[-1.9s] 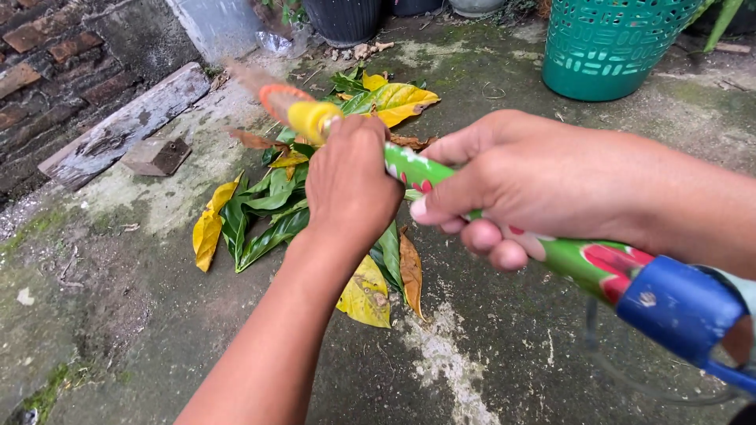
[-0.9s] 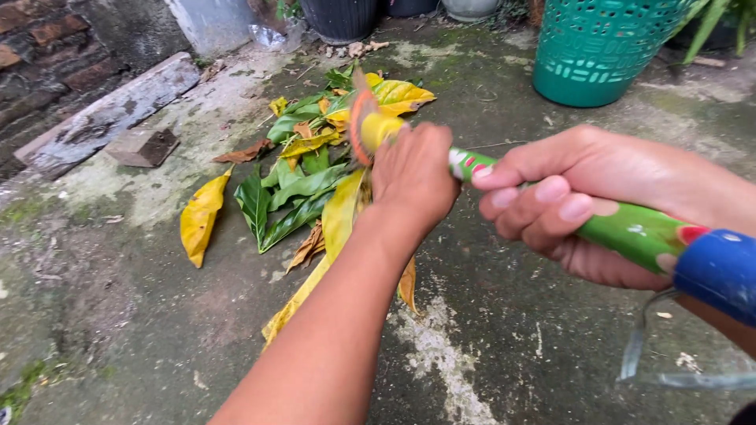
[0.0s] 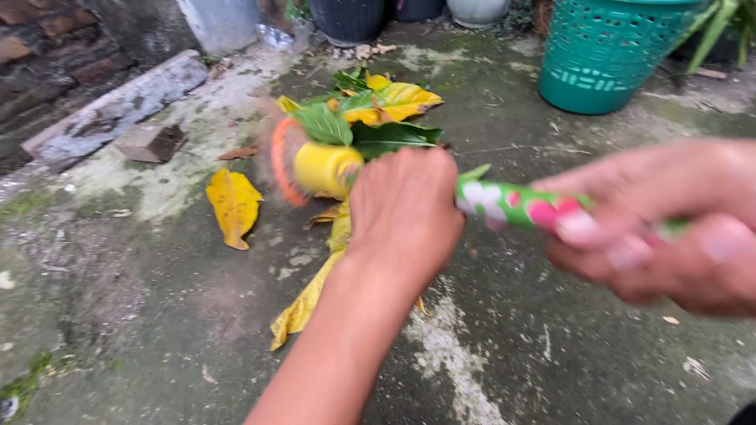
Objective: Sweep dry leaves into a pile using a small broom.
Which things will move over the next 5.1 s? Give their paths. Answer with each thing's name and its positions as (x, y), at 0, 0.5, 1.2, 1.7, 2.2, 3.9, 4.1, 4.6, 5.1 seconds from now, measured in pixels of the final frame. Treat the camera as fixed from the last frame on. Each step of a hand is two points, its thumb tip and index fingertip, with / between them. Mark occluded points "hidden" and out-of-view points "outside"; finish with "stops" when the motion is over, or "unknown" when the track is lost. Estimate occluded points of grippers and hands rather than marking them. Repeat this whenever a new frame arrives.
small broom with green floral handle: (467, 196) (511, 196) (387, 215) (313, 217) (418, 188) (519, 216) (472, 166) (370, 195) (260, 222)
left hand: (435, 187)/(434, 186) (510, 209)/(511, 205) (367, 220)/(364, 212) (295, 215)/(288, 214) (384, 187)/(386, 185) (503, 236)/(500, 222) (455, 175)/(449, 167) (350, 208)/(346, 203) (262, 230)/(255, 207)

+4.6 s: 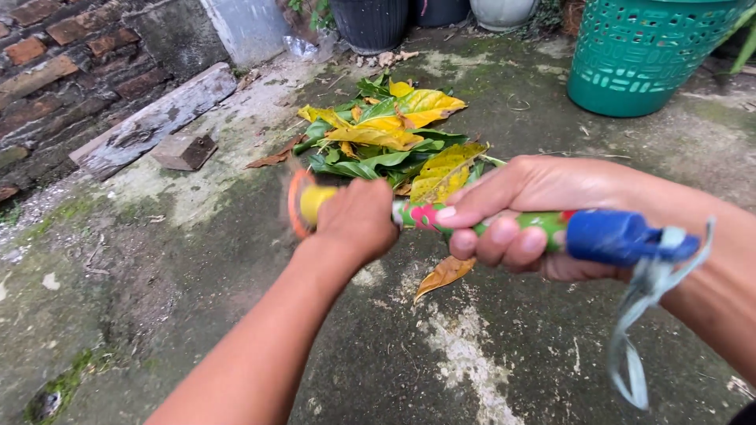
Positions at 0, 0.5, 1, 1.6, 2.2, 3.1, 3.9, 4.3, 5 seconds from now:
small broom with green floral handle: (402, 214) (292, 239) (389, 167) (497, 147) (603, 135) (359, 101) outside (381, 49) (389, 60)
left hand: (380, 225)/(376, 220) (294, 246)/(286, 223) (382, 184)/(382, 172) (463, 143)/(471, 129) (601, 201)/(608, 187) (307, 216)/(305, 222) (343, 198)/(345, 203) (313, 209)/(319, 214) (337, 194)/(344, 201)
right hand: (447, 218)/(440, 232) (313, 252)/(319, 254) (433, 158)/(438, 170) (546, 182)/(521, 176) (611, 238)/(638, 221) (385, 127)/(385, 120) outside (431, 40)/(419, 39) (436, 42)/(415, 39)

